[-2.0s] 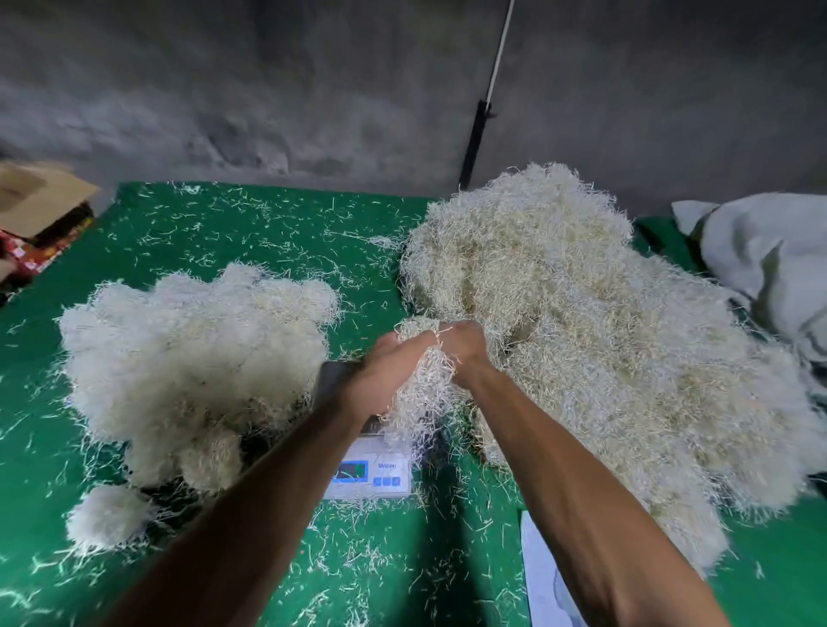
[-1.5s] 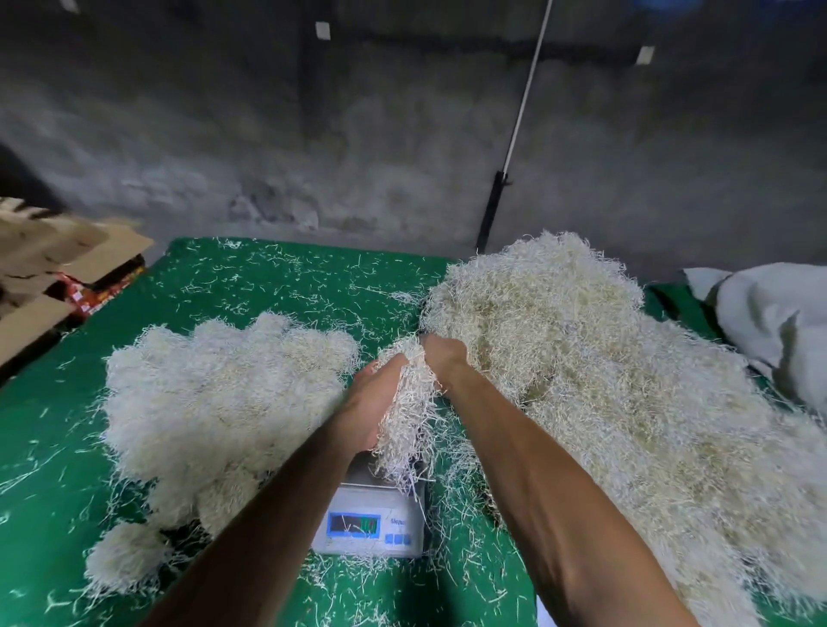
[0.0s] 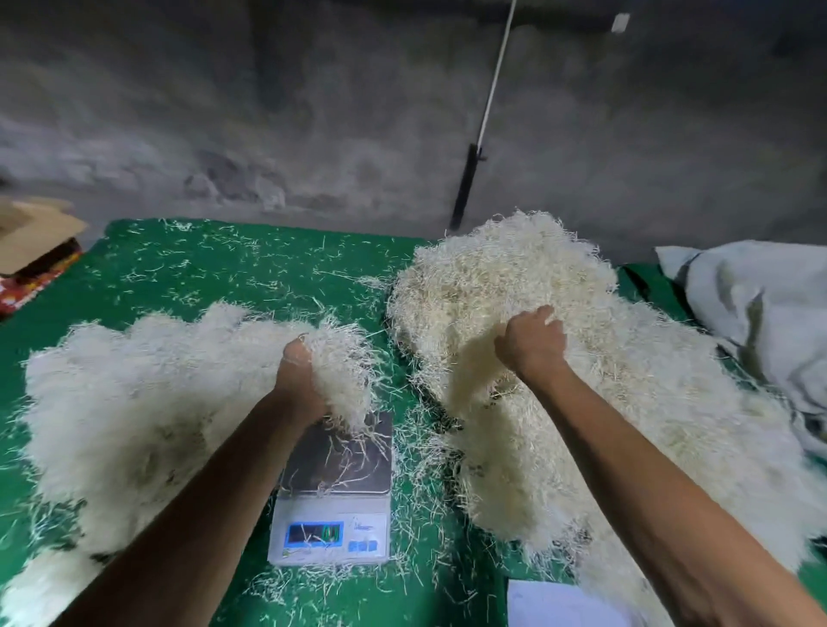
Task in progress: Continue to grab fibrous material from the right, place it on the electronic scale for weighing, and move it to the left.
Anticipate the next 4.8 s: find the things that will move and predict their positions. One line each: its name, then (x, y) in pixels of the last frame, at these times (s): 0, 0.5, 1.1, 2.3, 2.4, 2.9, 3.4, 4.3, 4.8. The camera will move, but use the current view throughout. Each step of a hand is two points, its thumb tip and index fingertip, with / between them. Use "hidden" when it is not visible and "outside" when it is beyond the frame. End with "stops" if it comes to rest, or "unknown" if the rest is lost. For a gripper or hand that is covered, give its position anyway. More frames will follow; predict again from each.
bundle of pale shredded fibers: (341, 372) (355, 378) (335, 442) (336, 442) (336, 442) (341, 391) (257, 407) (133, 442) (129, 400)
left hand: (329, 376)/(325, 362) (332, 378)/(310, 364) (304, 418)/(283, 418) (280, 445)/(278, 466) (291, 434)/(286, 427) (312, 416)/(322, 418) (267, 397)/(281, 388) (123, 402)/(202, 409) (112, 436)/(178, 427)
right hand: (508, 333)/(530, 322) (377, 357)/(347, 371) (379, 400)/(380, 418) (402, 436)/(397, 444) (388, 426)/(391, 426) (341, 380)/(351, 381) (271, 380)/(270, 358) (109, 429)/(138, 450) (133, 368)/(151, 369)

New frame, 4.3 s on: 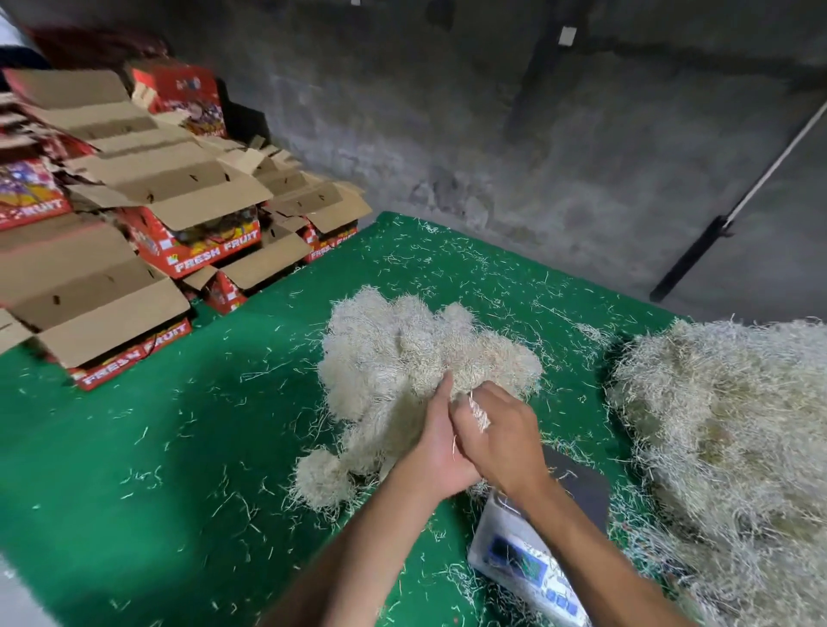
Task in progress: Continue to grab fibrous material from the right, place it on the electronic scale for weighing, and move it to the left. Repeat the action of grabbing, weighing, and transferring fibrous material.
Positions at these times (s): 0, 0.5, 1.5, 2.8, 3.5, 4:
bundle of pale shredded fibers: (473, 412) (440, 369) hidden hidden hidden hidden
left hand: (461, 374)/(512, 406) (413, 391)/(446, 404) (667, 532)/(669, 559) outside outside outside
right hand: (462, 394)/(466, 419) (456, 346)/(445, 349) (683, 572)/(667, 560) outside outside outside

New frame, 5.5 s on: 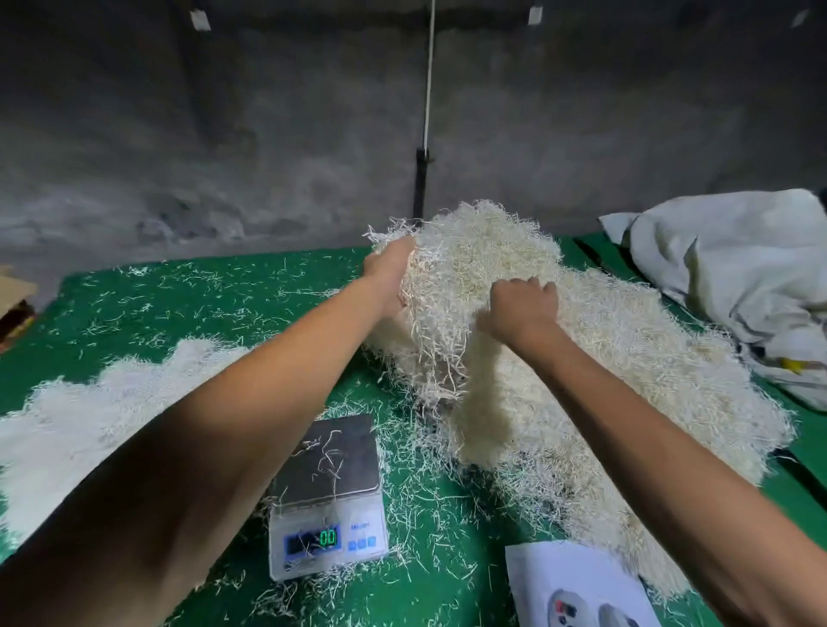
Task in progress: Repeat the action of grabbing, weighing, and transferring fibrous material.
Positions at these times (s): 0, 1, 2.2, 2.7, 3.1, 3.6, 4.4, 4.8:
bundle of pale shredded fibers: (424, 304) (318, 344) (317, 445) (317, 445) (317, 445) (317, 445) (309, 440) (252, 439)
left hand: (419, 243)/(386, 259) (317, 329)/(301, 332) (262, 573)/(273, 589) outside outside (299, 622)/(285, 595) (286, 431)/(293, 426) (247, 417)/(256, 415)
right hand: (478, 313)/(496, 309) (341, 359)/(355, 326) (383, 583)/(395, 538) outside/(396, 585) outside/(394, 592) (367, 580)/(376, 554) (293, 400)/(316, 395) (242, 409)/(242, 444)

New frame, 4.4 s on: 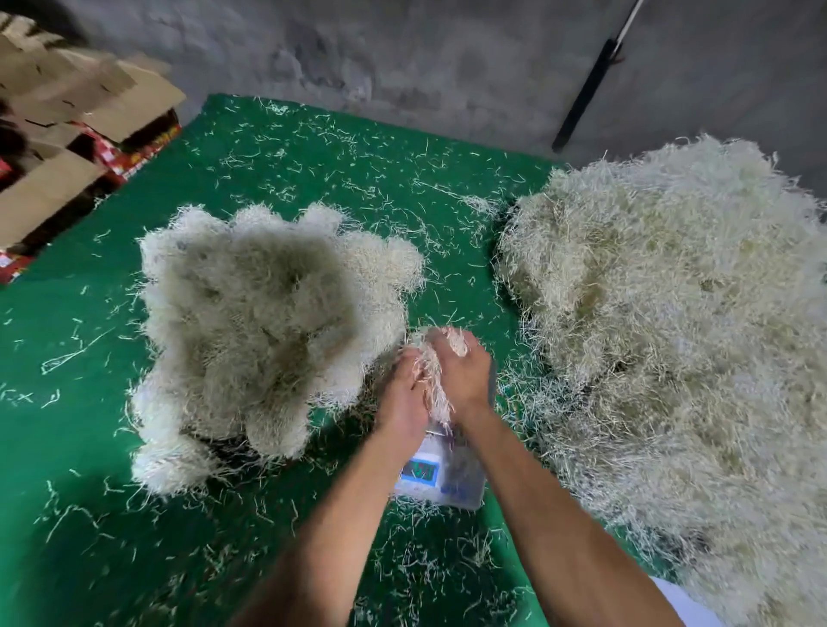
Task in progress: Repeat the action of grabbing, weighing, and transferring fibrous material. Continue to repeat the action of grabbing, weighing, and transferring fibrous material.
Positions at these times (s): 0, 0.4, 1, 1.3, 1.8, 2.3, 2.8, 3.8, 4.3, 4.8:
bundle of pale shredded fibers: (434, 371) (393, 357) (335, 362) (313, 357) (235, 388) stops
bundle of pale shredded fibers: hidden hidden hidden hidden hidden hidden hidden (705, 230) (688, 172) (554, 167)
left hand: (417, 355)/(425, 352) (388, 329)/(406, 337) (294, 348)/(356, 359) (265, 331)/(343, 339) (262, 395)/(329, 391) (427, 358)/(473, 372) (557, 452)/(549, 465) (776, 190)/(723, 146) (670, 171)/(633, 122) (542, 164)/(509, 90)
right hand: (436, 326)/(454, 325) (400, 329)/(392, 368) (303, 365)/(291, 344) (257, 346)/(256, 352) (238, 236)/(253, 253) (489, 340)/(465, 353) (567, 472)/(571, 463) (662, 364)/(675, 361) (686, 322)/(670, 310) (654, 314)/(677, 298)

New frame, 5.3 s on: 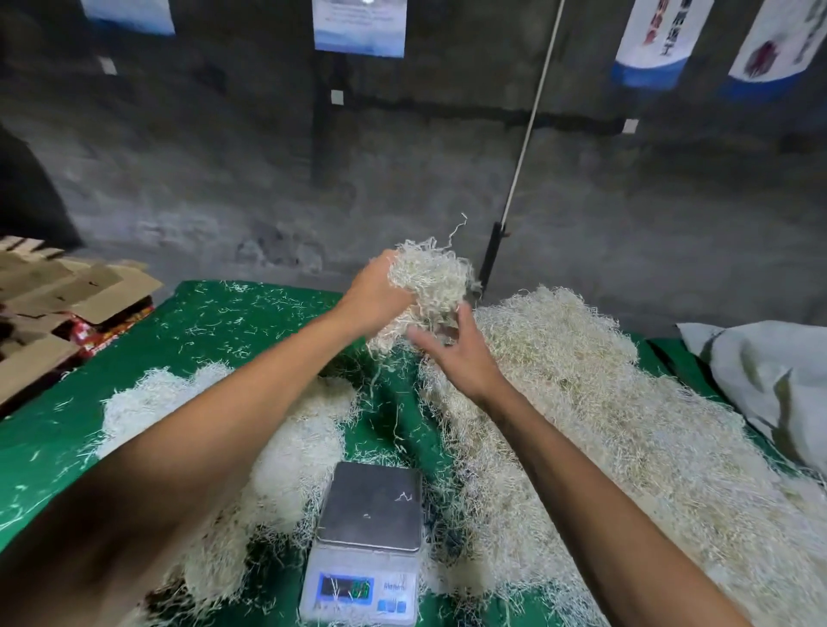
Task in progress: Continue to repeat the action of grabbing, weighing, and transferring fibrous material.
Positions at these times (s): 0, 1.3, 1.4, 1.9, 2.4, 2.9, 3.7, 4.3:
bundle of pale shredded fibers: (424, 287) (371, 473) (371, 476) (375, 488) (375, 488) (383, 485) (388, 490) (394, 498)
left hand: (410, 298)/(410, 257) (364, 472)/(332, 458) (353, 482)/(331, 462) (328, 509)/(323, 502) (321, 540)/(328, 539) (368, 514)/(344, 453) (405, 476)/(402, 444) (384, 488)/(393, 451)
right hand: (411, 323)/(446, 295) (386, 437)/(396, 480) (394, 461)/(414, 503) (425, 486)/(450, 477) (434, 528)/(451, 519) (406, 524)/(436, 485) (444, 457)/(446, 448) (469, 477)/(490, 448)

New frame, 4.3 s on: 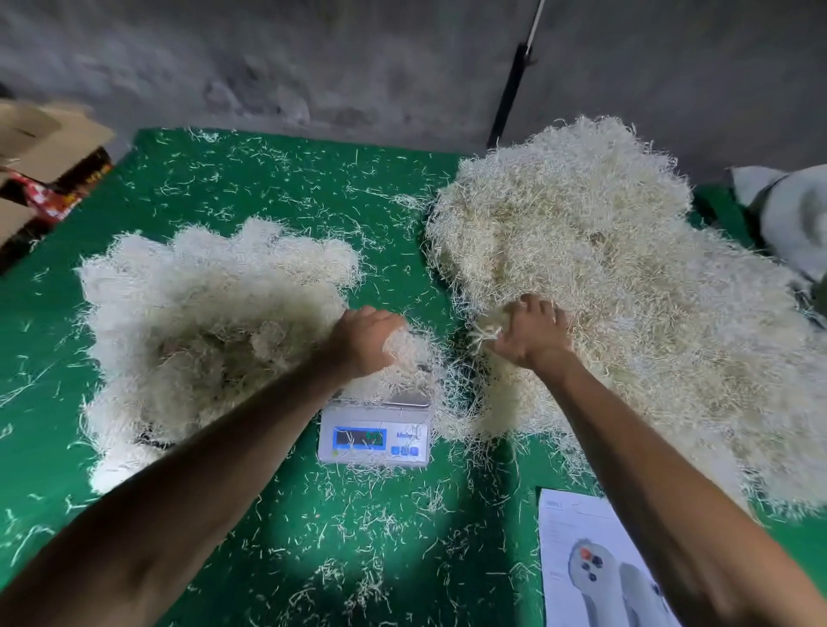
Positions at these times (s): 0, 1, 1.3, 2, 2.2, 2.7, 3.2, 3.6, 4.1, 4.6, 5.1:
bundle of pale shredded fibers: (403, 361) (385, 364) (382, 359) (401, 359) (404, 355) (400, 360) (379, 364) (367, 365) (371, 351) (380, 355) (434, 358)
left hand: (392, 352)/(401, 315) (355, 400)/(353, 347) (360, 393)/(343, 329) (417, 358)/(410, 336) (409, 347)/(404, 323) (398, 366)/(393, 323) (361, 391)/(338, 340) (347, 385)/(314, 347) (377, 341)/(349, 331) (399, 332)/(384, 343) (433, 337)/(395, 340)
right hand: (483, 340)/(507, 310) (443, 392)/(451, 398) (431, 379)/(429, 355) (431, 329)/(431, 339) (453, 309)/(454, 316) (505, 332)/(508, 343) (442, 360)/(447, 360) (420, 370)/(422, 369) (392, 337)/(386, 367) (395, 316)/(391, 329) (471, 319)/(469, 329)

